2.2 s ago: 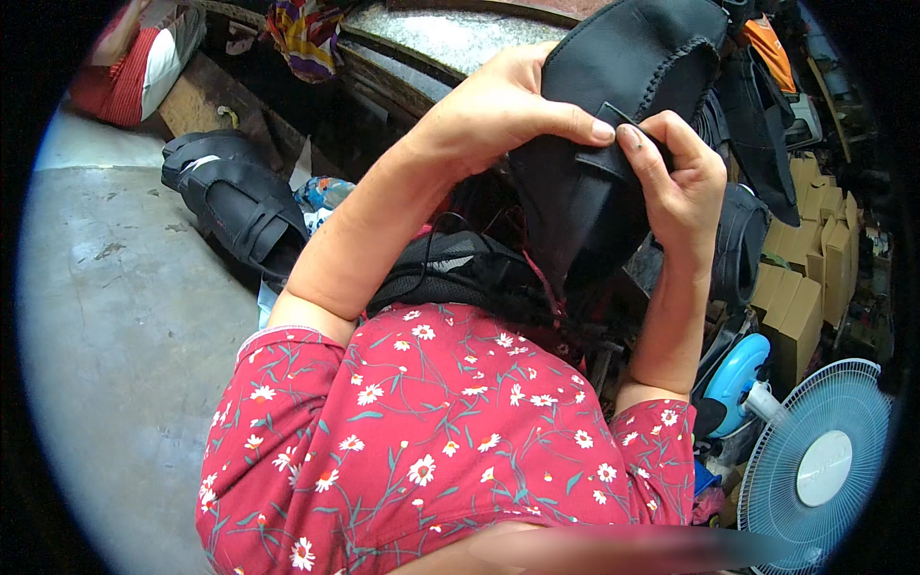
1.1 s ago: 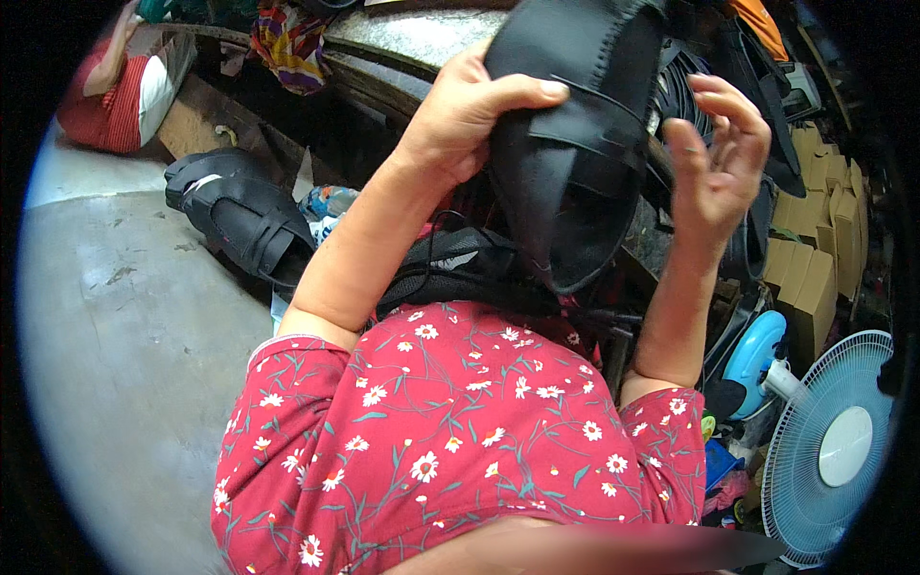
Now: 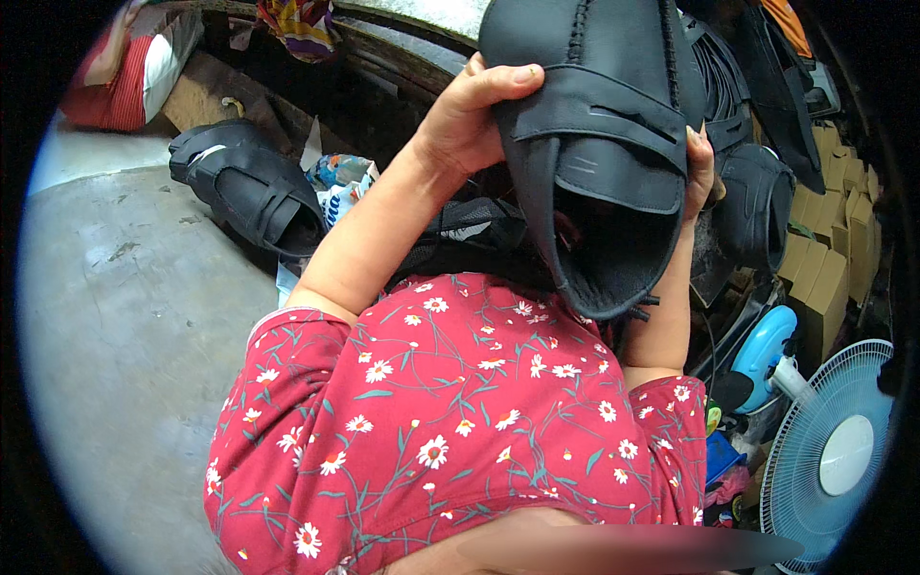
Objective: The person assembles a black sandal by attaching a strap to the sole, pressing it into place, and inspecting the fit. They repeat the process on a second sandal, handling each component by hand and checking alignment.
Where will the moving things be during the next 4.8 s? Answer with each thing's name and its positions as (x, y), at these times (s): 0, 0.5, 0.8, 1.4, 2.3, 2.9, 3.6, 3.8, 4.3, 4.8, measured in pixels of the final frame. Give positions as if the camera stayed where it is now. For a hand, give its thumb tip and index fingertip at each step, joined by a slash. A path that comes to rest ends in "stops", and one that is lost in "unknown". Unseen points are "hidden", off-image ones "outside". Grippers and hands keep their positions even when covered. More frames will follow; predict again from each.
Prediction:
black leather loafer upper with strap: (597, 129) (624, 116) (619, 108) (622, 92) (624, 73) (603, 93) (570, 86) (575, 90) (593, 104) (591, 106)
left hand: (526, 66)/(564, 52) (598, 62)/(611, 42) (585, 76)/(597, 41) (624, 61)/(626, 24) (619, 95)/(605, 34) (502, 42)/(527, 1) (457, 65)/(489, 40) (466, 75)/(498, 39) (485, 71)/(527, 34) (480, 85)/(525, 36)
right hand: (689, 132)/(667, 101) (713, 138)/(682, 112) (710, 131)/(674, 100) (635, 142)/(645, 101) (619, 144)/(625, 116) (719, 136)/(678, 95) (695, 113)/(658, 86) (659, 133)/(647, 89) (690, 152)/(671, 149) (681, 174)/(664, 114)

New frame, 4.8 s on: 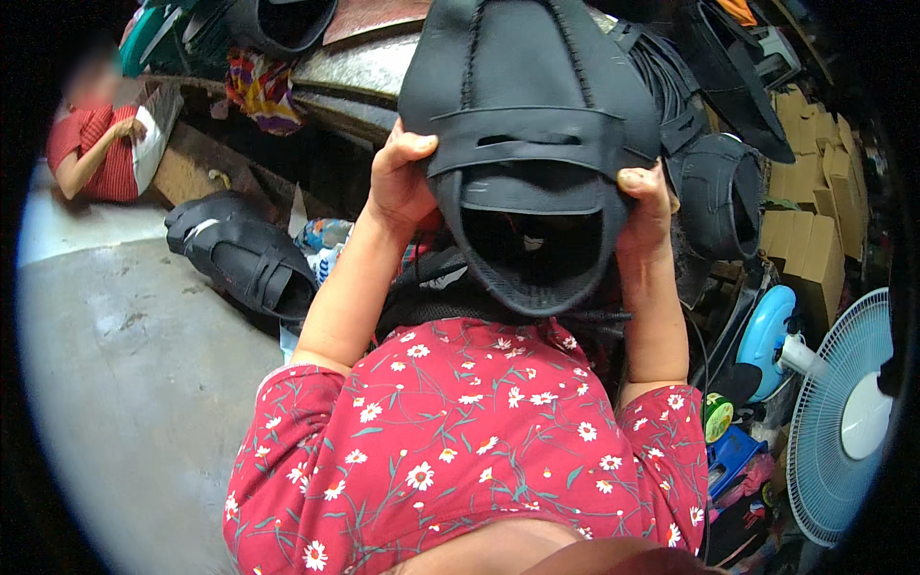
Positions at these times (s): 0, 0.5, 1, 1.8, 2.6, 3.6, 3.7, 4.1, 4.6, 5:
black leather loafer upper with strap: (529, 144) (530, 141) (514, 135) (549, 131) (558, 147) (527, 127) (527, 128) (525, 134) (520, 142) (538, 161)
left hand: (424, 146)/(460, 88) (442, 150)/(462, 100) (432, 119)/(440, 92) (539, 114)/(534, 99) (558, 121)/(548, 110) (553, 187)/(520, 217) (557, 196)/(515, 221) (558, 199)/(539, 233) (432, 121)/(457, 106) (432, 134)/(479, 117)
right hand: (629, 188)/(604, 133) (609, 168)/(592, 126) (579, 170)/(585, 104) (582, 154)/(580, 94) (582, 148)/(574, 110) (550, 148)/(554, 110) (554, 145)/(558, 111) (569, 141)/(562, 107) (627, 148)/(596, 114) (631, 177)/(621, 146)

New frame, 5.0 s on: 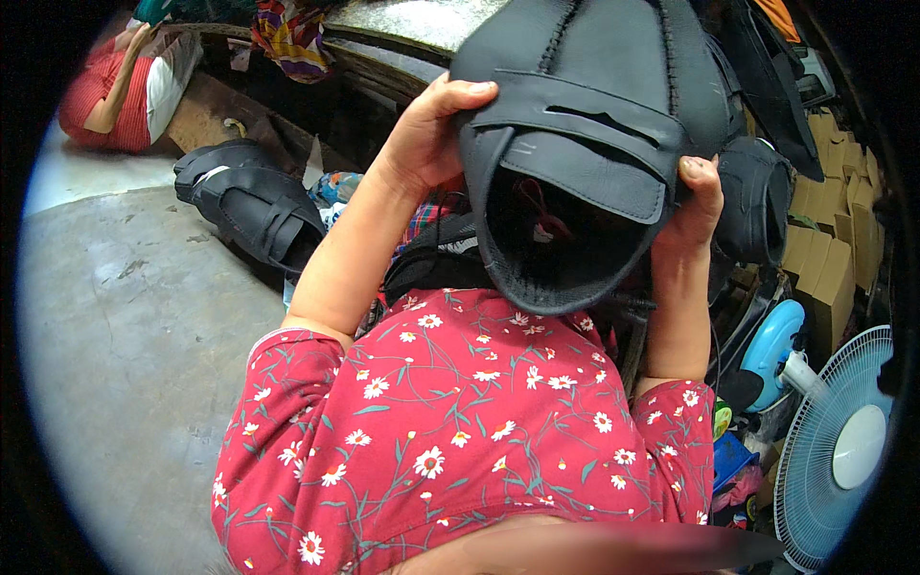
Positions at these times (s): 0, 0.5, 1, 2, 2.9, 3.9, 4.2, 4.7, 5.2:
black leather loafer upper with strap: (578, 132) (604, 118) (612, 135) (625, 94) (640, 85) (580, 50) stops
left hand: (477, 85)/(526, 76) (526, 73)/(559, 58) (518, 94)/(574, 68) (605, 34)/(620, 25) (612, 50)/(623, 28) outside outside outside outside
right hand: (672, 162)/(665, 130) (702, 144)/(677, 128) (710, 145)/(690, 143) (646, 128)/(657, 98) (676, 131)/(675, 99) unknown

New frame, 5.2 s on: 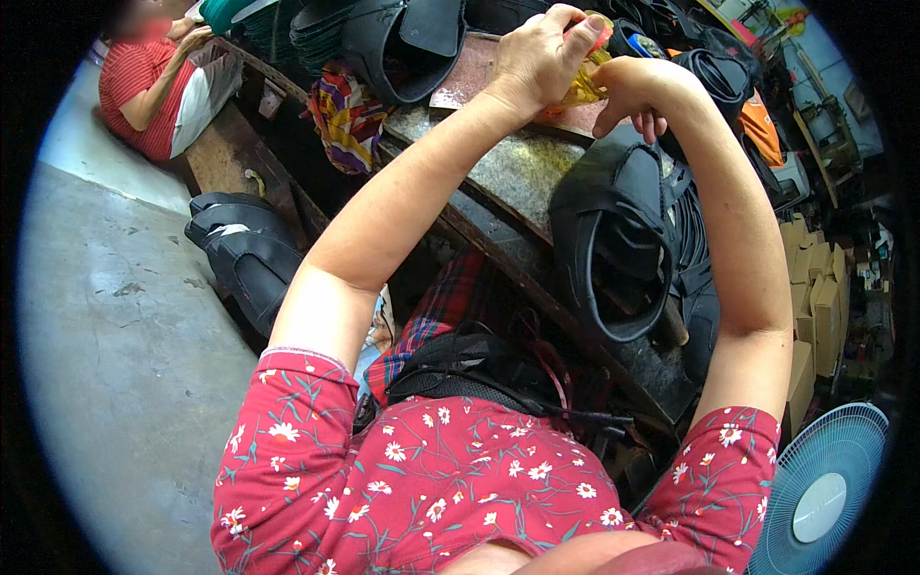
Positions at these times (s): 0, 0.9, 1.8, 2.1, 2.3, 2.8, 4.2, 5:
black leather loafer upper with strap: (611, 230) (611, 230) (628, 254) (622, 263) (631, 285) (634, 285) (692, 296) (685, 293)
left hand: (597, 18)/(584, 23) (579, 13)/(545, 3) (602, 214)/(591, 212) (562, 219)/(596, 214) (559, 235)/(593, 218) (538, 231)/(604, 243) (700, 242)/(699, 220) (694, 235)/(694, 226)
right hand: (602, 134)/(604, 96) (601, 76)/(614, 53) (660, 285)/(732, 239) (705, 301)/(726, 253) (693, 317)/(698, 247) (691, 327)/(700, 242) (713, 288)/(755, 266) (710, 281)/(709, 259)

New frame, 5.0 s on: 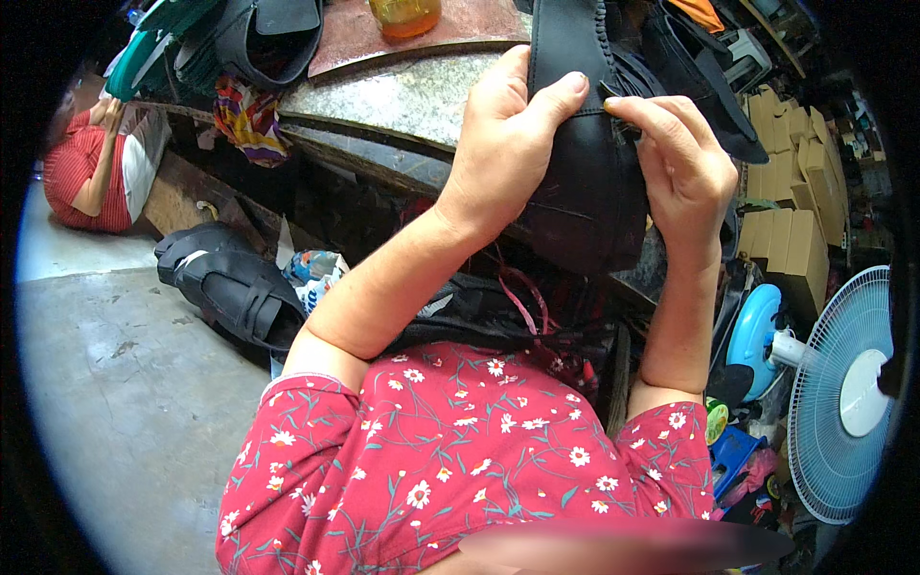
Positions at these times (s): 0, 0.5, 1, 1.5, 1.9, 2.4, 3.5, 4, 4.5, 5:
black leather loafer upper with strap: (582, 137) (583, 133) (576, 137) (583, 140) (597, 136) (607, 140) (600, 139) (599, 146) (569, 118) (477, 83)
left hand: (581, 76)/(584, 70) (579, 79)/(583, 68) (569, 78)/(577, 71) (579, 75)/(580, 63) (599, 77)/(597, 63) (611, 94)/(605, 77) (602, 104)/(600, 87) (602, 108)/(601, 90) (534, 57)/(549, 34) (432, 54)/(425, 62)
right hand: (639, 130)/(616, 98) (630, 131)/(610, 98) (627, 146)/(606, 128) (650, 149)/(650, 126) (654, 150)/(662, 129) (690, 155)/(669, 127) (646, 161)/(638, 126) (646, 159)/(629, 122) (665, 201)/(791, 128) (586, 104)/(589, 56)

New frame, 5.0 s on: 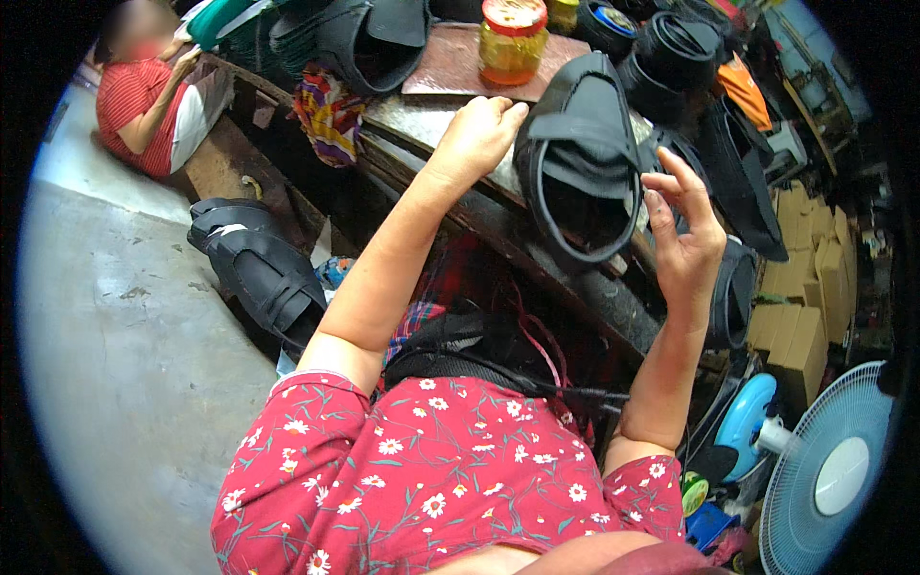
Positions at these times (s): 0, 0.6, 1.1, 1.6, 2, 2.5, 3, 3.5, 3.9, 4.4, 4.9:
black leather loafer upper with strap: (579, 158) (555, 147) (555, 147) (555, 147) (555, 147) (553, 168) (589, 206) (604, 201) (606, 206) (605, 204) (594, 188)
red jar lid: (513, 13) outside (575, 36) outside (521, 27) hidden hidden hidden hidden hidden hidden
left hand: (523, 109)/(510, 112) outside (568, 23)/(567, 21) outside (486, 6)/outside (506, 155)/(514, 149) (564, 199)/(566, 193) (584, 185)/(593, 166) (589, 192)/(600, 167) (590, 193)/(603, 168) (527, 157)/(534, 150)
right hand: (653, 193)/(665, 153) (576, 35)/(570, 6) (563, 120)/(599, 103) (556, 65)/(555, 36) (588, 103)/(553, 41) (624, 122)/(627, 49) (652, 162)/(663, 81) (670, 206)/(644, 184) (677, 209)/(649, 179) (659, 217)/(631, 187) (707, 159)/(696, 116)

